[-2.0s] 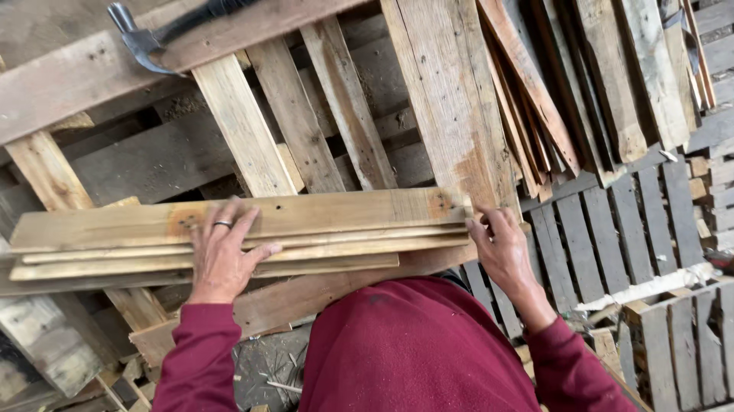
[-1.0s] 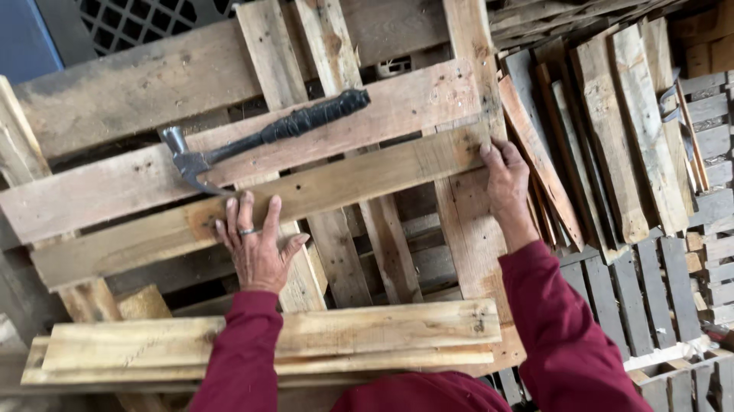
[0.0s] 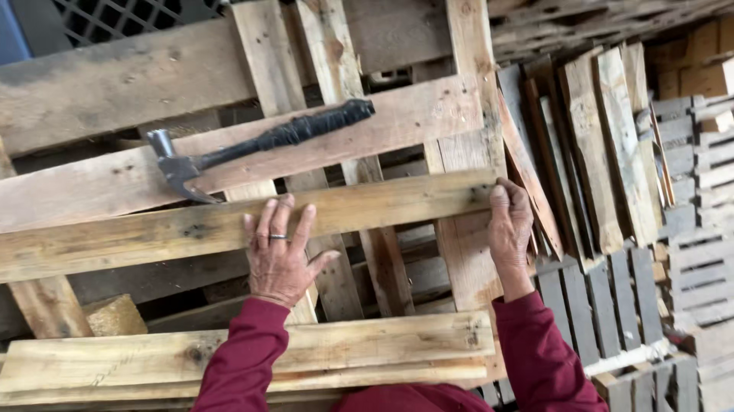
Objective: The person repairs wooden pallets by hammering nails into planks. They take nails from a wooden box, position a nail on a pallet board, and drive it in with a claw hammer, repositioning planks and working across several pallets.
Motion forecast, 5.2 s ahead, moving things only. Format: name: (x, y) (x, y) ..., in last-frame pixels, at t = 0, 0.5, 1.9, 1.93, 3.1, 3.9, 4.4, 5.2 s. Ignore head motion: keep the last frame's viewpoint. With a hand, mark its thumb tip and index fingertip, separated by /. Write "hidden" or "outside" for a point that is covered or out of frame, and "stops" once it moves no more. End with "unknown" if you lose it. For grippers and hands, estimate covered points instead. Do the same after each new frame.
olive-tan plank with rust stain and small hole: (241, 224) (248, 225) (268, 213) stops
pale yellow plank with dark knot: (247, 353) (247, 353) (254, 289) (257, 282) (297, 274) (285, 277) stops
light plank with orange-brown streak: (247, 386) (247, 386) (247, 386) (247, 386) (247, 386) (285, 374) (287, 335) (297, 356)
dark grey-brown plank: (190, 399) (190, 399) (190, 399) (190, 399) (190, 399) (190, 399) (190, 399) outside
left hand: (336, 252)/(313, 203) (322, 238)/(297, 196) (307, 300)/(287, 257) (309, 296)/(288, 253) (420, 289)/(419, 251) (359, 333)/(347, 297) (353, 326)/(334, 285) outside
right hand: (496, 186)/(498, 174) (484, 162)/(483, 152) (503, 235)/(508, 216) (500, 230)/(504, 212) (485, 233)/(485, 216) (506, 283)/(506, 275) (489, 256)/(489, 242) (490, 244)/(491, 233)

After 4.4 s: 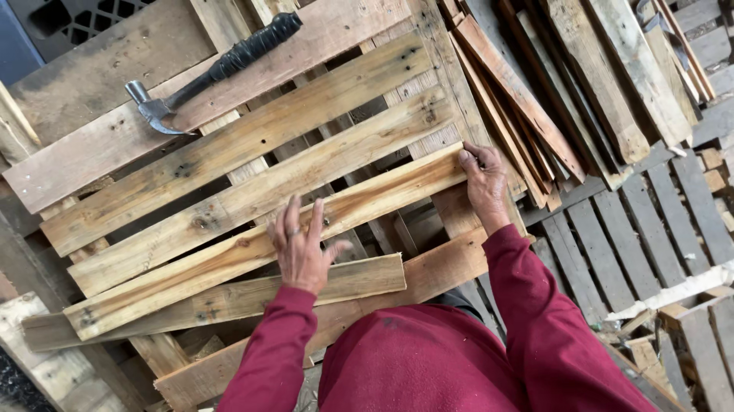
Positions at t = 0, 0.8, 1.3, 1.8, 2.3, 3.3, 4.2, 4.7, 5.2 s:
pale yellow plank with dark knot: (264, 192) (264, 192) (264, 192) (264, 192) (264, 192) (264, 192) (264, 192) (277, 190) (284, 190)
light plank with orange-brown streak: (270, 240) (273, 248) (273, 250) (273, 250) (273, 250) (279, 243) (286, 236) stops
dark grey-brown plank: (218, 304) (290, 347) (305, 307) (306, 284) (312, 276) (316, 282) stops
left hand: (347, 246)/(316, 205) (312, 366)/(348, 314) (407, 284)/(383, 236) (401, 267)/(381, 217) (328, 294)/(305, 265) (263, 279)/(240, 243) (391, 216)/(382, 179) (362, 185)/(339, 142) (358, 189)/(339, 156)
right hand: (461, 150)/(462, 139) (458, 137)/(460, 127) (488, 165)/(485, 165) (482, 198)/(488, 184) (483, 193)/(485, 186) (457, 149)/(462, 143) (460, 164)/(461, 159) (434, 127)/(437, 125) (437, 134)/(437, 131)

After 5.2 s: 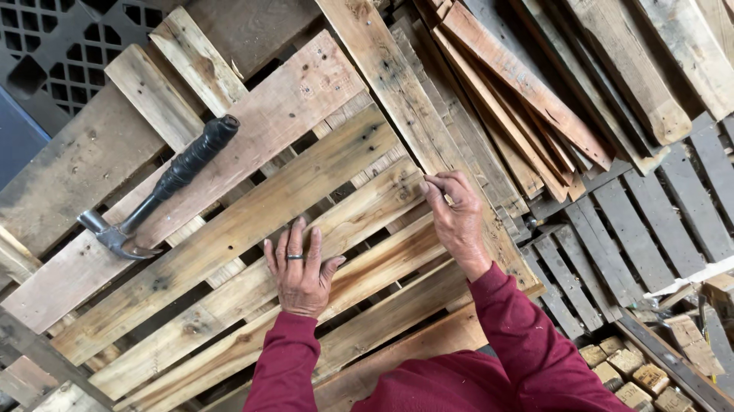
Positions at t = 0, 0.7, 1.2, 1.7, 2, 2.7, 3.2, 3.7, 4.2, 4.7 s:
olive-tan plank with rust stain and small hole: (229, 235) (221, 240) (223, 236) (211, 226) stops
pale yellow plank with dark knot: (262, 279) (253, 282) (253, 282) (253, 282) (253, 282) (253, 282) (253, 282) (253, 282) (254, 261) (172, 185)
light plank with orange-brown streak: (284, 315) (284, 315) (284, 315) (284, 315) (284, 315) (284, 315) (278, 315) (277, 315) (266, 315) (266, 315)
left hand: (342, 258)/(317, 226) (312, 211)/(279, 184) (308, 207)/(267, 178) (386, 335)/(376, 304) (378, 330)/(375, 303) (379, 325)/(373, 296) (339, 298)/(326, 270) (345, 296)/(328, 267) (305, 262)/(289, 231) (320, 271)/(298, 247)
right hand: (422, 186)/(422, 181) (391, 133)/(396, 129) (416, 131)/(420, 134) (485, 256)/(487, 245) (487, 252)/(488, 246) (484, 248)/(485, 239) (455, 208)/(457, 202) (453, 204)/(456, 199) (428, 167)/(431, 159) (478, 164)/(465, 167)

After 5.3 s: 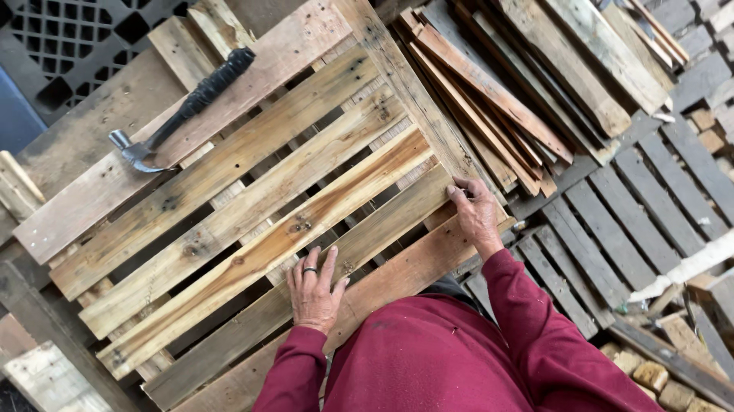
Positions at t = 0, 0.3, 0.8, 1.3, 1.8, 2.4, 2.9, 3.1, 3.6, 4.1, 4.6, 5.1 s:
dark grey-brown plank: (302, 286) (302, 271) (297, 221) stops
handful of dark steel nails: hidden hidden hidden hidden hidden outside outside (31, 403) outside outside outside outside
left hand: (346, 280)/(334, 246) (346, 264)/(333, 232) (316, 301)/(311, 295) outside outside outside outside outside outside outside outside outside
right hand: (450, 185)/(453, 177) (446, 172)/(451, 160) (327, 293)/(321, 290) (162, 403)/(155, 401) outside outside outside (36, 409)/(33, 403) outside outside outside outside

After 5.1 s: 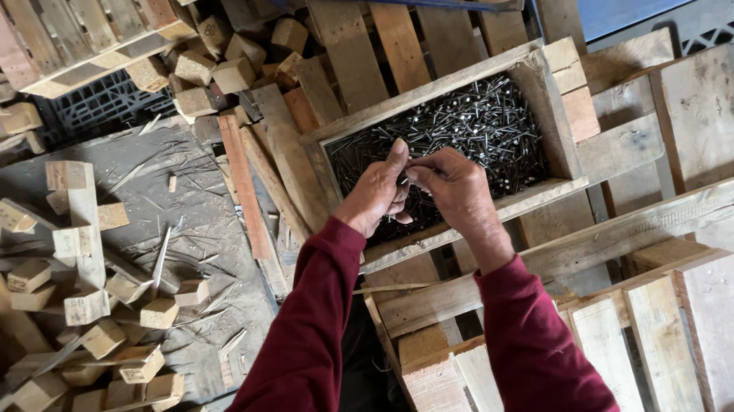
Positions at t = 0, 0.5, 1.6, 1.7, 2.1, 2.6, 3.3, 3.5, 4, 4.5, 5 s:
handful of dark steel nails: (401, 183) (403, 194) (389, 179) (388, 178) (370, 182) (380, 202) (619, 411) outside outside outside outside
left hand: (400, 145)/(414, 185) (418, 148)/(421, 175) (342, 138)/(371, 150) (352, 134)/(378, 149) (341, 139)/(364, 152) (363, 159)/(379, 160) (631, 402)/(625, 405) outside outside outside outside
right hand: (411, 171)/(413, 164) (441, 165)/(443, 169) (422, 204)/(423, 202) (432, 199)/(433, 197) (443, 182)/(440, 177) (447, 178)/(444, 173) outside/(613, 405) outside outside outside outside

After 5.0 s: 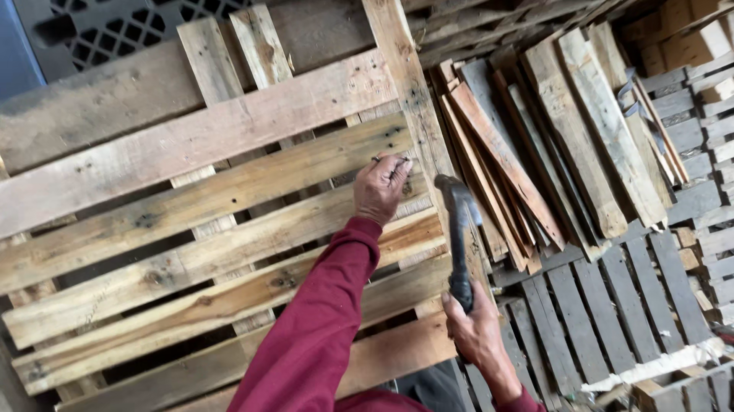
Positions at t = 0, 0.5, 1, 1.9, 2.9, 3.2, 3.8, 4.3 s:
claw hammer with black grip: (460, 263) (455, 230) (469, 216) (489, 195) (464, 241) (460, 255) (461, 258) (564, 224)
handful of dark steel nails: (390, 169) (394, 174) (370, 160) (359, 152) (349, 147) (370, 182) (404, 184) (397, 176)
left hand: (410, 162)/(403, 163) (411, 170)/(410, 166) (379, 146)/(375, 135) (363, 136)/(357, 130) (368, 139)/(367, 145) (364, 151)/(373, 157) (422, 176)/(419, 167) (410, 165)/(407, 147)
right hand: (443, 293)/(450, 293) (452, 265)/(453, 269) (476, 252)/(476, 258) (512, 247)/(511, 261) (461, 273)/(461, 274) (449, 279)/(452, 284) (456, 284)/(457, 293) (565, 260)/(533, 254)

